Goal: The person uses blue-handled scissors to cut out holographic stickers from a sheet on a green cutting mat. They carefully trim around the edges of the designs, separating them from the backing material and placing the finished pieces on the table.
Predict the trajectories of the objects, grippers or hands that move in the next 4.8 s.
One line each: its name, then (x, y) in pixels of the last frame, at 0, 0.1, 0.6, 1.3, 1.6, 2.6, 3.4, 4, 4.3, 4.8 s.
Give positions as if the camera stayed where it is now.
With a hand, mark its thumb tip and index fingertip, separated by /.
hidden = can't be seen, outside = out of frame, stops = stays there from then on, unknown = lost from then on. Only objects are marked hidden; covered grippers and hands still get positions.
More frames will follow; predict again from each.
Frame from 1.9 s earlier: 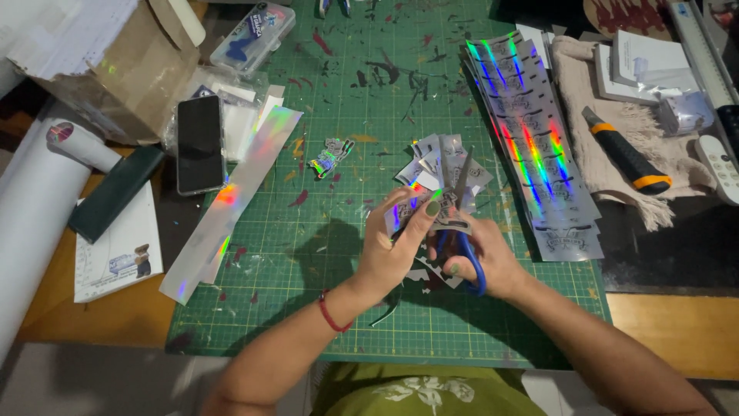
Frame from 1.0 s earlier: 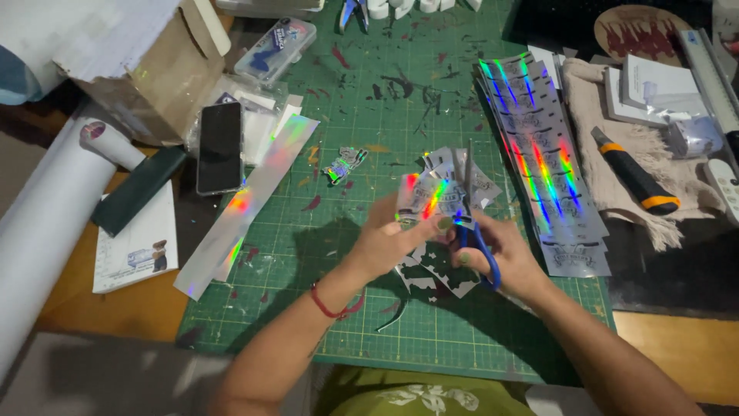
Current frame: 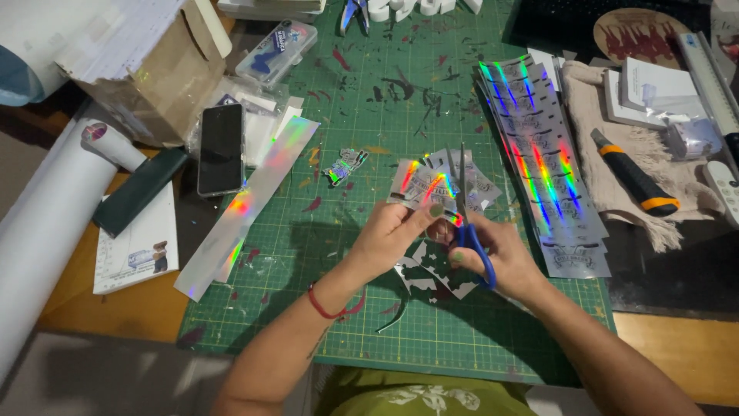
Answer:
blue-handled scissors: (464, 218) (460, 219) (461, 222) (458, 227) (458, 226) (451, 228) stops
left hand: (431, 215)/(432, 237) (437, 218)/(432, 248) (405, 196)/(414, 224) (420, 196)/(421, 230) (419, 197)/(417, 233) (422, 194)/(426, 215) (427, 199)/(420, 230) stops
right hand: (448, 259)/(449, 252) (448, 260)/(451, 254) (449, 261)/(446, 252) (447, 269)/(440, 255) (446, 268)/(440, 254) (440, 269)/(440, 259) (437, 277)/(435, 257) (438, 281)/(433, 255) (439, 279)/(432, 254) (438, 278)/(437, 260)

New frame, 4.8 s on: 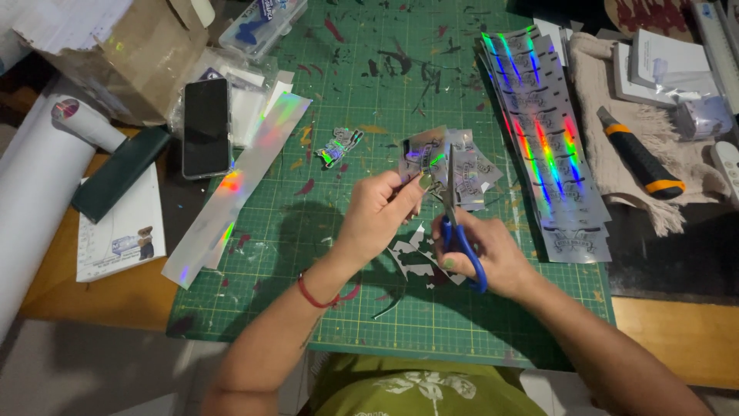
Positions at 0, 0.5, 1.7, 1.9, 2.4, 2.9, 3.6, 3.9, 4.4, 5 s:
holographic sticker piece: (430, 163) (430, 160) (434, 147) (442, 141) (444, 143) (443, 147) (457, 161) (462, 161) (464, 166) (462, 171)
left hand: (423, 180)/(415, 213) (422, 182)/(408, 209) (426, 194)/(427, 190) (422, 181)/(424, 196) (418, 174)/(417, 198) (414, 175)/(419, 195) (425, 182)/(426, 202) stops

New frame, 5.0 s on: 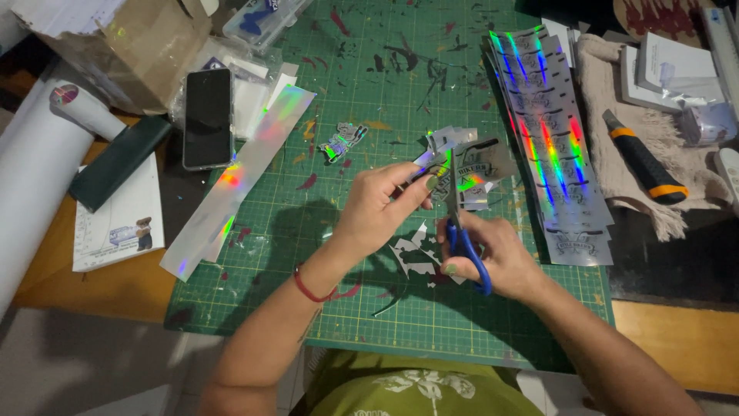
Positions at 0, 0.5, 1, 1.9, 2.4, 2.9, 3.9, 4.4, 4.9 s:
blue-handled scissors: (455, 220) (450, 224) (449, 226) (459, 222) (466, 224) (464, 224) (461, 220) (466, 217) (473, 222)
holographic sticker piece: (469, 171) (468, 183) (467, 188) (473, 171) (477, 171) (462, 177) (456, 172) (456, 174) (453, 198)
left hand: (434, 179)/(432, 199) (431, 179)/(426, 198) (432, 181)/(422, 201) (441, 193)/(432, 210) (454, 201)/(446, 227) (446, 202)/(446, 225) (444, 202)/(440, 227) (435, 196)/(440, 204) (465, 204)/(465, 214)
right hand: (439, 269)/(441, 249) (437, 271)/(436, 251) (440, 273)/(436, 252) (444, 279)/(435, 246) (456, 279)/(438, 247) (448, 280)/(437, 248) (439, 276)/(439, 246) (459, 270)/(458, 250) (459, 277)/(451, 254)

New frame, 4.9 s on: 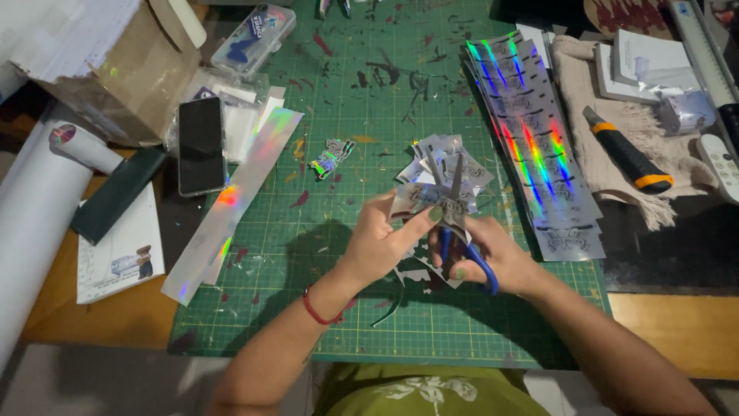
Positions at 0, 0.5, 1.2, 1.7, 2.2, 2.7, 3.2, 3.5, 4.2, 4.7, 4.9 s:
blue-handled scissors: (454, 225) (452, 226) (452, 224) (450, 219) (448, 215) (446, 217) (445, 217) (442, 219) (440, 223) stops
holographic sticker piece: (431, 203) (434, 207) (432, 206) (427, 199) (423, 181) (424, 188) stops
left hand: (442, 209)/(444, 218) (440, 211)/(439, 231) (435, 205)/(441, 214) (426, 216)/(434, 214) (410, 201)/(416, 218) (420, 192)/(416, 216) (414, 189)/(398, 216) (407, 184)/(396, 219) (412, 187)/(396, 216) stops
right hand: (443, 280)/(436, 258) (437, 280)/(438, 263) (433, 277)/(442, 263) (437, 273)/(438, 254) (433, 259)/(437, 245) (430, 264)/(431, 248) (429, 264)/(432, 247) (427, 268)/(430, 250) (430, 269)/(430, 253) (428, 275)/(427, 256) (428, 277)/(429, 258)

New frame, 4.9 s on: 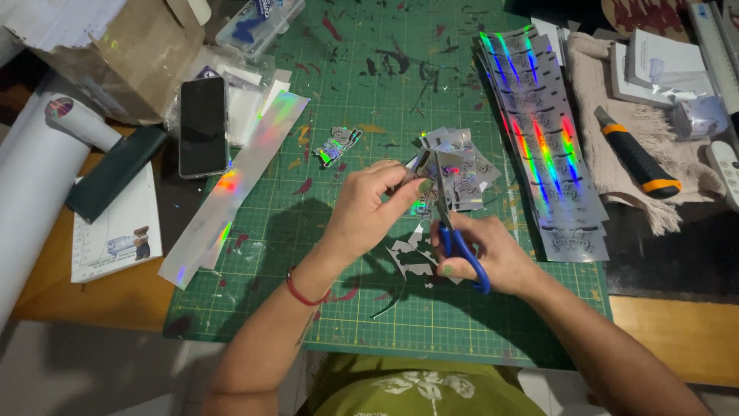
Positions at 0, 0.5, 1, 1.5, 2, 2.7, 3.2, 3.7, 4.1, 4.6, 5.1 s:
holographic sticker piece: (432, 183) (434, 183) (446, 202) (442, 197) (435, 195) (433, 184) (434, 192) (430, 184) stops
left hand: (422, 181)/(401, 205) (426, 186)/(402, 211) (435, 198)/(432, 228) (430, 201)/(435, 212) (424, 204)/(422, 219) (420, 180)/(400, 208) (421, 187)/(397, 209) (421, 182)/(406, 198) (426, 185)/(412, 198) stops

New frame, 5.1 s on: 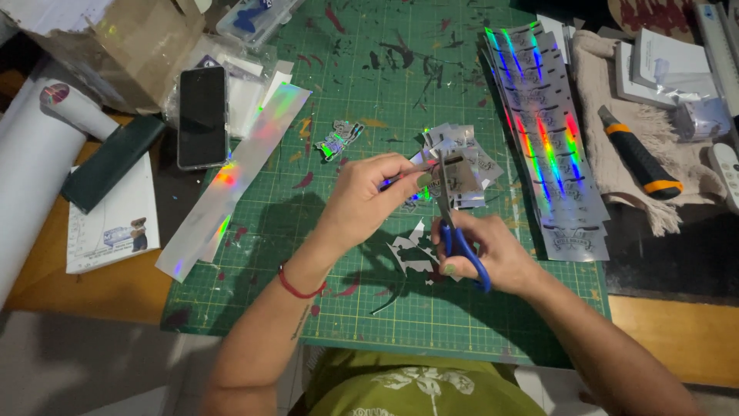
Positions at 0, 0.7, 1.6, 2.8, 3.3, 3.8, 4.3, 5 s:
blue-handled scissors: (447, 221) (440, 226) (459, 218) (462, 213) (460, 212) (461, 219) (457, 219) (458, 213)
holographic sticker piece: (440, 181) (429, 192) (446, 201) (451, 197) (447, 197) (456, 208) (454, 210) (463, 211)
left hand: (426, 178)/(419, 194) (418, 187)/(411, 197) (435, 202)/(422, 219) (441, 200)/(426, 225) (450, 206)/(438, 205) (442, 187)/(431, 207) (440, 179)/(436, 202) (445, 190)/(426, 213)
right hand: (437, 270)/(435, 250) (434, 281)/(435, 257) (448, 273)/(433, 246) (440, 267)/(448, 250) (446, 262)/(447, 246) (447, 273)/(437, 257) (439, 267)/(443, 257) (429, 251)/(431, 250)

